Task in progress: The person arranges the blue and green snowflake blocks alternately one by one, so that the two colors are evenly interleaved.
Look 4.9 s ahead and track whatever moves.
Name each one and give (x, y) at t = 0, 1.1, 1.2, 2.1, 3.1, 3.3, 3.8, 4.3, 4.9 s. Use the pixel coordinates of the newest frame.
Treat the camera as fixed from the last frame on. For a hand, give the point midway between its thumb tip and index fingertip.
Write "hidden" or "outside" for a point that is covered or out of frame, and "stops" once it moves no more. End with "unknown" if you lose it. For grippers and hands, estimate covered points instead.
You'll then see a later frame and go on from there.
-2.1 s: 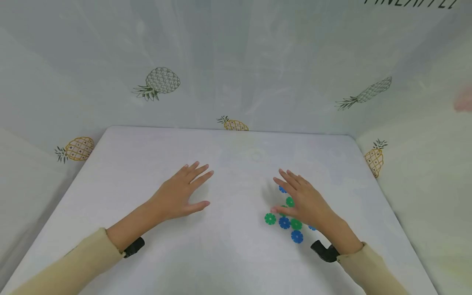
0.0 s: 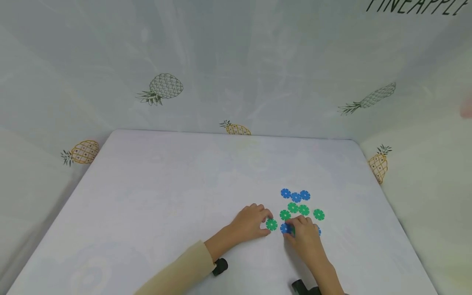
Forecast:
green snowflake block: (271, 225) (272, 224) (272, 225) (270, 223) (243, 203) (234, 195) (209, 179) (187, 170) (188, 169)
left hand: (273, 229) (275, 227) (275, 228) (273, 227) (245, 204) (236, 195) (207, 177) (184, 169) (185, 169)

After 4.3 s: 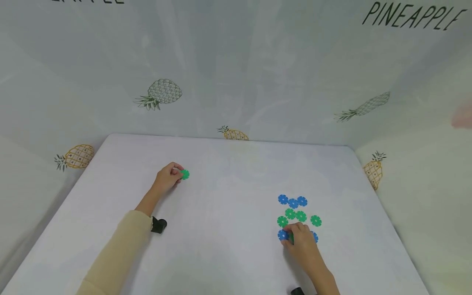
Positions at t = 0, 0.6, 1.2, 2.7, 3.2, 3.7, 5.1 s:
blue snowflake block: (283, 235) (283, 235) (283, 235) (279, 231) (265, 226) (243, 212) (200, 178)
right hand: (287, 240) (286, 240) (286, 239) (281, 235) (269, 229) (247, 215) (202, 179)

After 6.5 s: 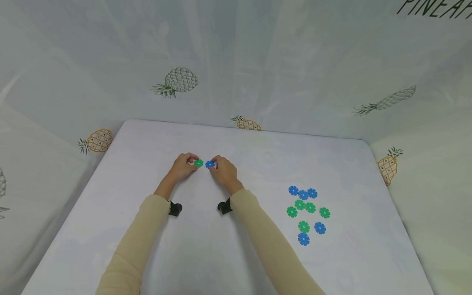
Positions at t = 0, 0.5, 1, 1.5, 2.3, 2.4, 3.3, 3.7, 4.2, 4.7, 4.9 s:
right hand: (211, 165) (210, 165) (209, 165) (209, 165) (210, 164) (212, 166) (262, 190) (287, 200) (298, 213) stops

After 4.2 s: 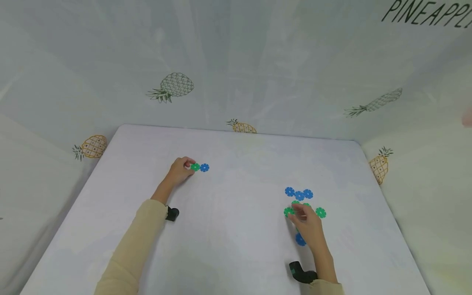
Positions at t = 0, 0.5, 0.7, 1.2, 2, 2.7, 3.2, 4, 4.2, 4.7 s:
left hand: (193, 168) (193, 169) (193, 169) (193, 170) (193, 169) (194, 170) (196, 166) (202, 171) stops

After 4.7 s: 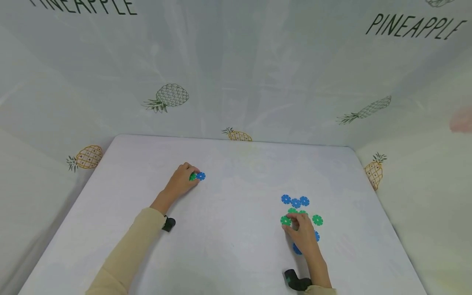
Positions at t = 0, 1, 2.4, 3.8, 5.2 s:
green snowflake block: (285, 220) (285, 220) (286, 221) (228, 190) (210, 177)
right hand: (288, 224) (288, 224) (290, 225) (231, 191) (213, 178)

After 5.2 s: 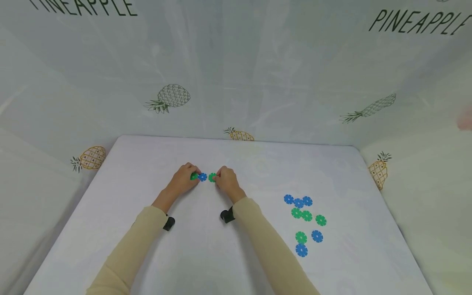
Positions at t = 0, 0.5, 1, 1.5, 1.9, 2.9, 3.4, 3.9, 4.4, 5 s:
right hand: (215, 178) (215, 179) (215, 177) (214, 180) (214, 180) (214, 179) (213, 179) (213, 179) (219, 183) (261, 203)

